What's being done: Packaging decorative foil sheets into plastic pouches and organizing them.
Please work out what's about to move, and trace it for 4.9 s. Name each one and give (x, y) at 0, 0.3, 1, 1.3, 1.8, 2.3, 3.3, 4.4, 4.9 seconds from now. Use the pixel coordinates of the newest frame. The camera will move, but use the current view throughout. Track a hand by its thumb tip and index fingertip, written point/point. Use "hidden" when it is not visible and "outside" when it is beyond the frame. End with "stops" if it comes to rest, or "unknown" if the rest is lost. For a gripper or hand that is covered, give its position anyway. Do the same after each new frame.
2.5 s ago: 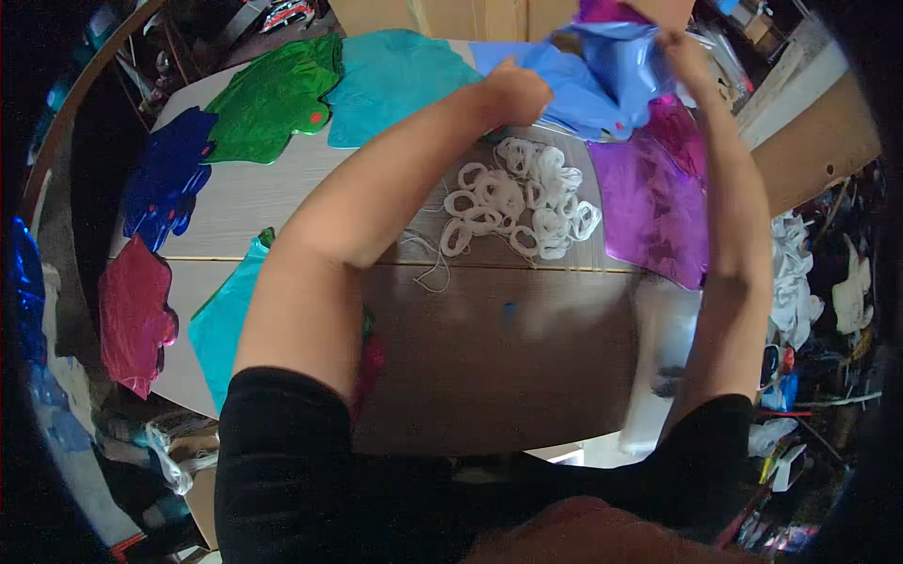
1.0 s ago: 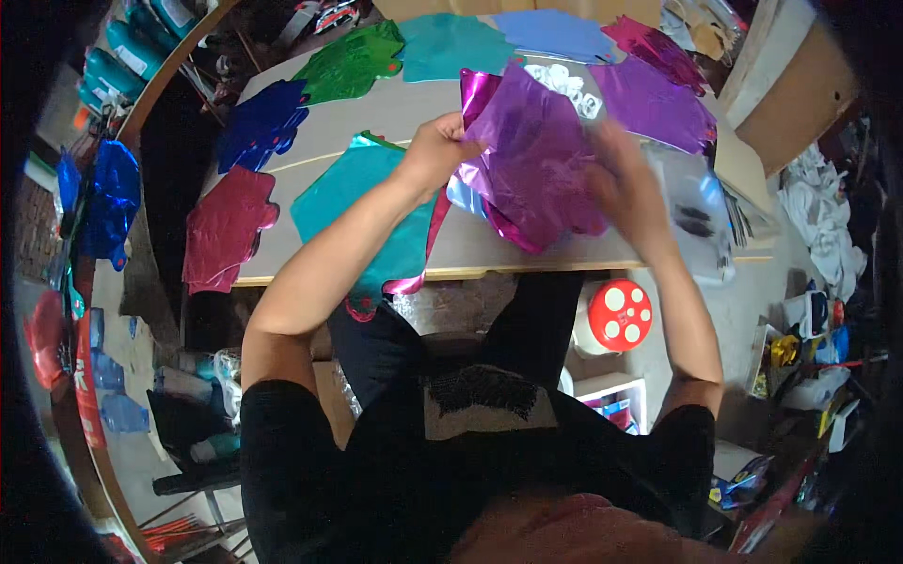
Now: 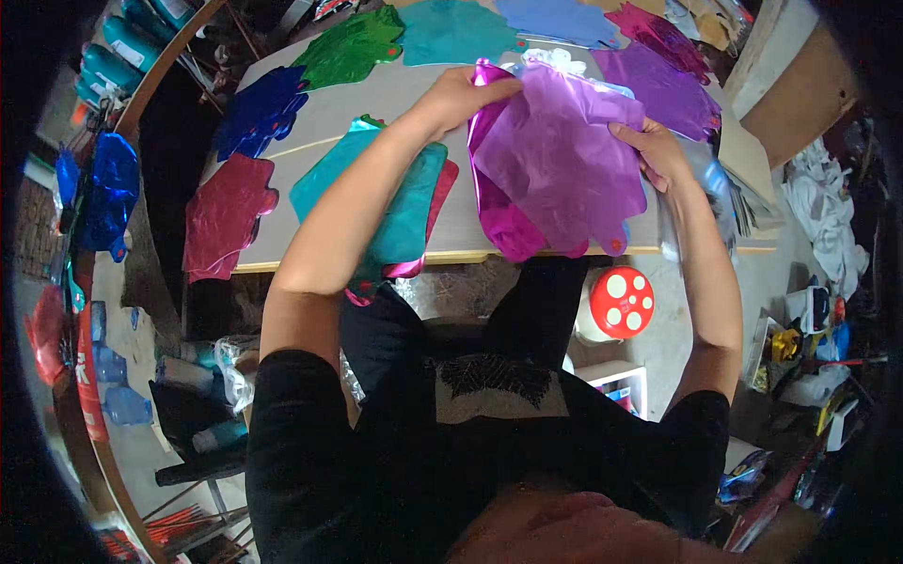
purple, magenta and light blue foil sheet bunch: (556, 158) (554, 159) (563, 170) (575, 163) (534, 131) (374, 186) (360, 212) (357, 196) (358, 218)
left hand: (513, 85)/(511, 87) (515, 78)/(523, 80) (527, 89)/(535, 102) (545, 108)/(550, 86) (490, 80)/(484, 75) (266, 177)/(265, 160) (364, 305)/(347, 280) (347, 244)/(344, 232) (338, 297)/(332, 286)
right hand: (614, 131)/(612, 130) (611, 132)/(602, 129) (614, 114)/(606, 117) (633, 116)/(623, 108) (616, 71)/(602, 64) (424, 116)/(423, 117) (445, 224)/(423, 191) (396, 284)/(392, 278) (403, 298)/(381, 274)

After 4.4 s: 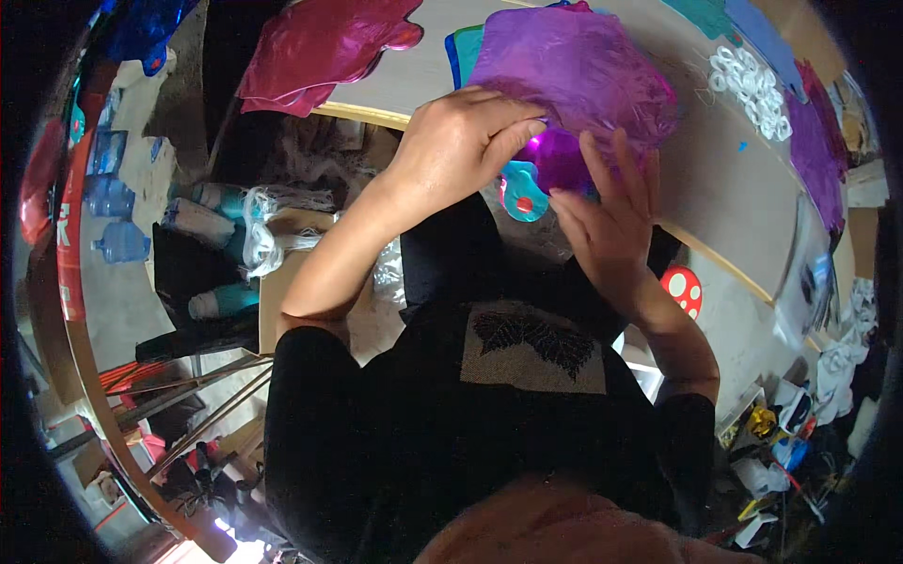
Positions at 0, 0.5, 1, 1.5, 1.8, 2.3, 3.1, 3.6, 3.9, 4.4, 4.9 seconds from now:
purple, magenta and light blue foil sheet bunch: (569, 82) (557, 107) (557, 110) (548, 108) (539, 108) (539, 96) (532, 84) (541, 105) (535, 96) (544, 105) (548, 109)
left hand: (538, 133)/(534, 114) (488, 190)/(479, 172) (525, 214)/(538, 207) (523, 222)/(534, 210) (511, 219)/(522, 195) (492, 231)/(505, 221) (478, 220)/(476, 194) (550, 12)/(550, 4) (553, 15)/(560, 12) (541, 7)/outside (552, 5)/outside
right hand: (558, 202)/(564, 196) (562, 223)/(557, 186) (604, 194)/(576, 155) (588, 213)/(539, 160) (579, 216)/(533, 174) (508, 196)/(502, 177) (552, 192)/(490, 132) (621, 154)/(613, 82) (608, 151)/(601, 81) (668, 109)/(650, 66) (632, 68)/(612, 37)

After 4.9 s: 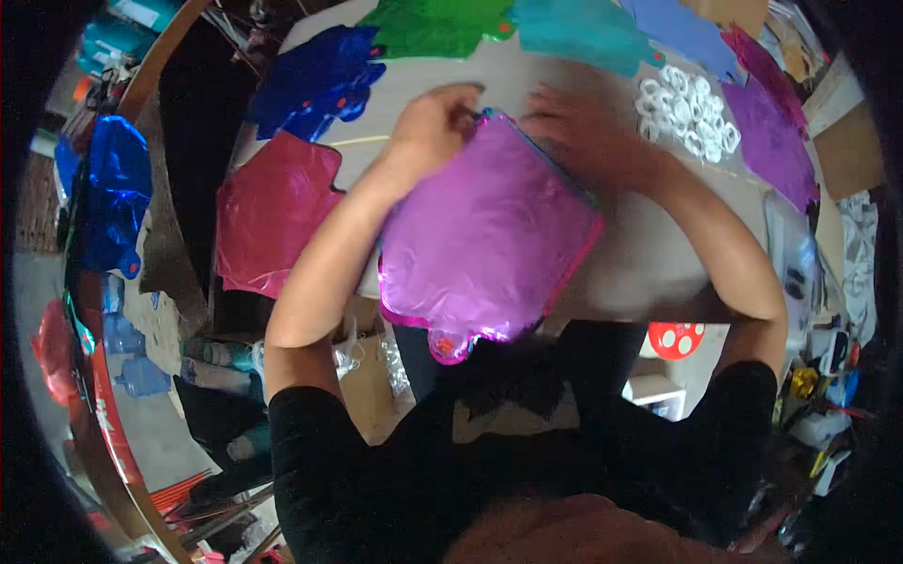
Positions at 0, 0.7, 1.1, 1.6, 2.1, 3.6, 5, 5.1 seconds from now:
purple, magenta and light blue foil sheet bunch: (487, 233) (468, 240) (453, 233) (464, 251) (479, 250) (433, 229) (442, 225) (442, 226)
teal-topped foil sheet stack: hidden (376, 226) (353, 237) (354, 259) (372, 282) (339, 259) (352, 253) (352, 254)
left hand: (460, 118)/(473, 90) (447, 340)/(456, 317) (461, 319)/(474, 316) (481, 309)/(487, 328) (491, 312)/(498, 331) (461, 351)/(472, 346) (442, 325)/(457, 314) (442, 328)/(456, 317)
right hand: (558, 151)/(530, 126) (585, 253)/(545, 225) (577, 253)/(540, 227) (419, 228)/(385, 232) (442, 203)/(418, 201) (457, 310)/(429, 302) (477, 311)/(417, 294) (475, 313)/(415, 297)

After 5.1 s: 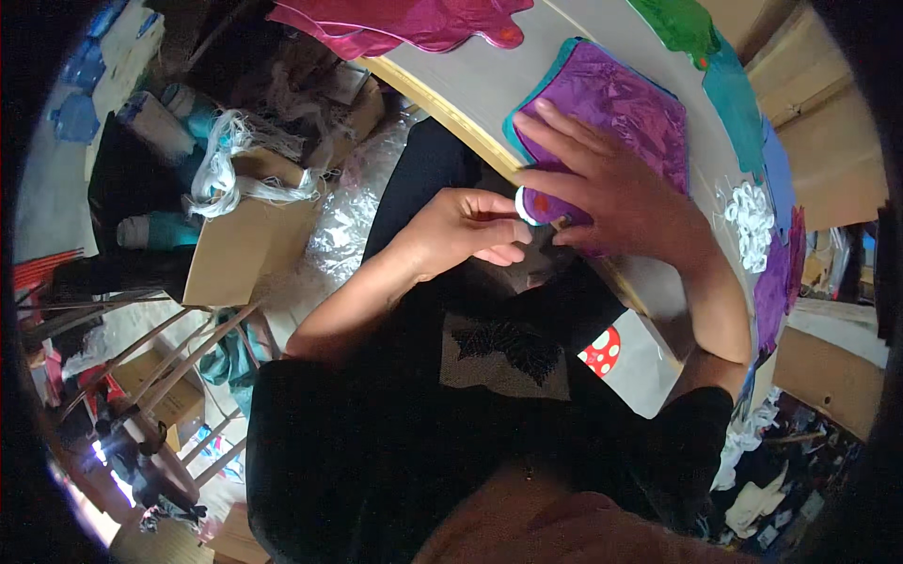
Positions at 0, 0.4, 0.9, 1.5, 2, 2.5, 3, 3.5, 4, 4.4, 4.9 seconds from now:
purple, magenta and light blue foil sheet bunch: (607, 141) (611, 140) (611, 136) (607, 147) (611, 149) (606, 149) (588, 146) (601, 155) (621, 156) (609, 149) (601, 148)
teal-topped foil sheet stack: (543, 87) (552, 80) (551, 75) (519, 122) hidden hidden hidden hidden hidden hidden hidden
left hand: (522, 221)/(528, 220) (517, 213)/(525, 207) (526, 205)/(545, 192) (522, 167)/(537, 189) (536, 75)/(528, 54) (568, 49)/(575, 30) (570, 41)/(576, 16) (605, 115)/(623, 82) (622, 107)/(642, 81) (611, 109)/(632, 91) (611, 105)/(636, 89)
right hand: (565, 230)/(532, 174) (557, 220)/(531, 182) (574, 215)/(548, 170) (604, 189)/(581, 119) (681, 204)/(685, 152) (673, 266)/(667, 238) (677, 210)/(679, 185) (663, 159)/(679, 137) (677, 252)/(690, 205) (674, 248)/(678, 217) (659, 239)/(658, 206)

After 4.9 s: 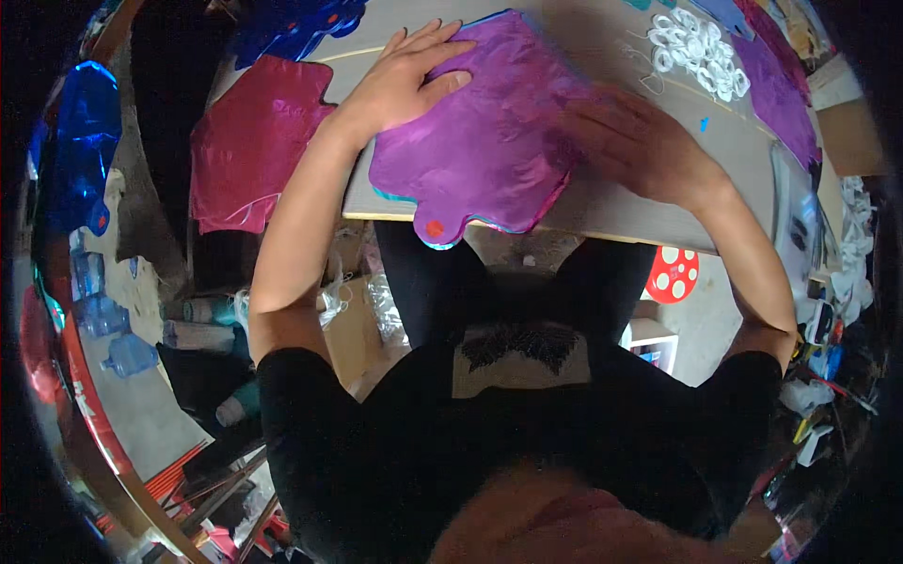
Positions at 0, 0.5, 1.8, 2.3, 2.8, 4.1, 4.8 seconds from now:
purple, magenta and light blue foil sheet bunch: (480, 127) (480, 129) (465, 136) (481, 134) (490, 146) (492, 134) (503, 136)
left hand: (460, 80)/(469, 44) (465, 79)/(467, 45) (351, 219)/(344, 222) (456, 225)/(476, 231) (481, 243)/(489, 246) (360, 171)/(345, 153) (492, 37)/(496, 26)
right hand: (601, 156)/(570, 130) (585, 182)/(561, 167) (580, 180)/(539, 141) (430, 60)/(411, 44) (427, 60)/(386, 70) (605, 18)/(592, 13) (547, 53)/(539, 31)

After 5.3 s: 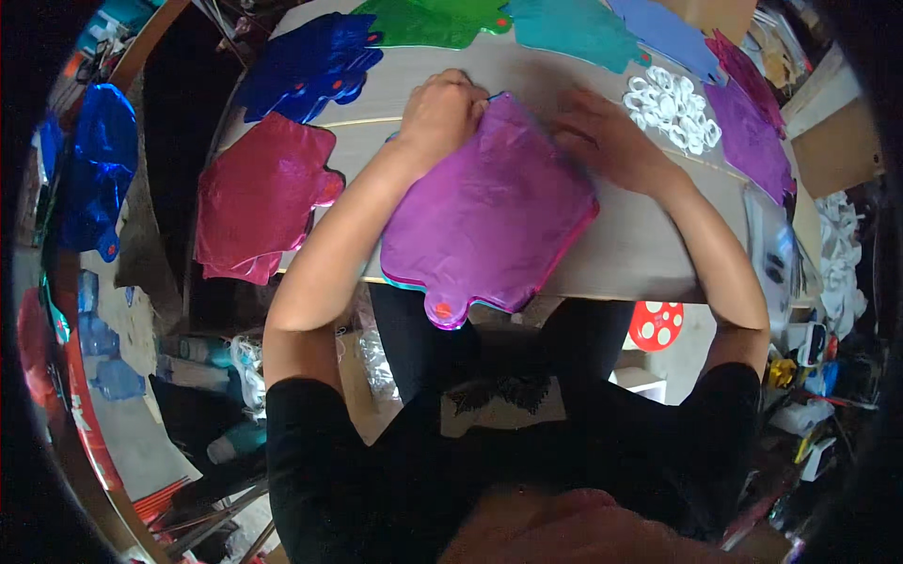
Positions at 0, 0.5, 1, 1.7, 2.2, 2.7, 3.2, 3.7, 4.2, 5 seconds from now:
purple, magenta and light blue foil sheet bunch: (488, 209) (479, 204) (473, 210) (484, 196) (476, 172) (465, 158) (478, 214) (499, 206) (532, 202) (497, 208)
teal-topped foil sheet stack: hidden hidden hidden (385, 218) (400, 211) (453, 200) (382, 242) (431, 241) hidden hidden
left hand: (480, 103)/(485, 94) (467, 149)/(471, 111) (359, 189)/(347, 164) (431, 277)/(432, 300) (394, 252)/(406, 269) (384, 240)/(392, 255) (460, 304)/(461, 332) (508, 309)/(498, 323) (517, 315)/(511, 310) (488, 323)/(473, 311)
right hand: (564, 143)/(555, 121) (598, 221)/(565, 198) (601, 235)/(579, 215) (530, 322)/(530, 313) (574, 227)/(574, 187) (528, 182)/(525, 166) (553, 306)/(536, 273) (487, 226)/(424, 235) (432, 190)/(407, 217) (465, 215)/(408, 242)

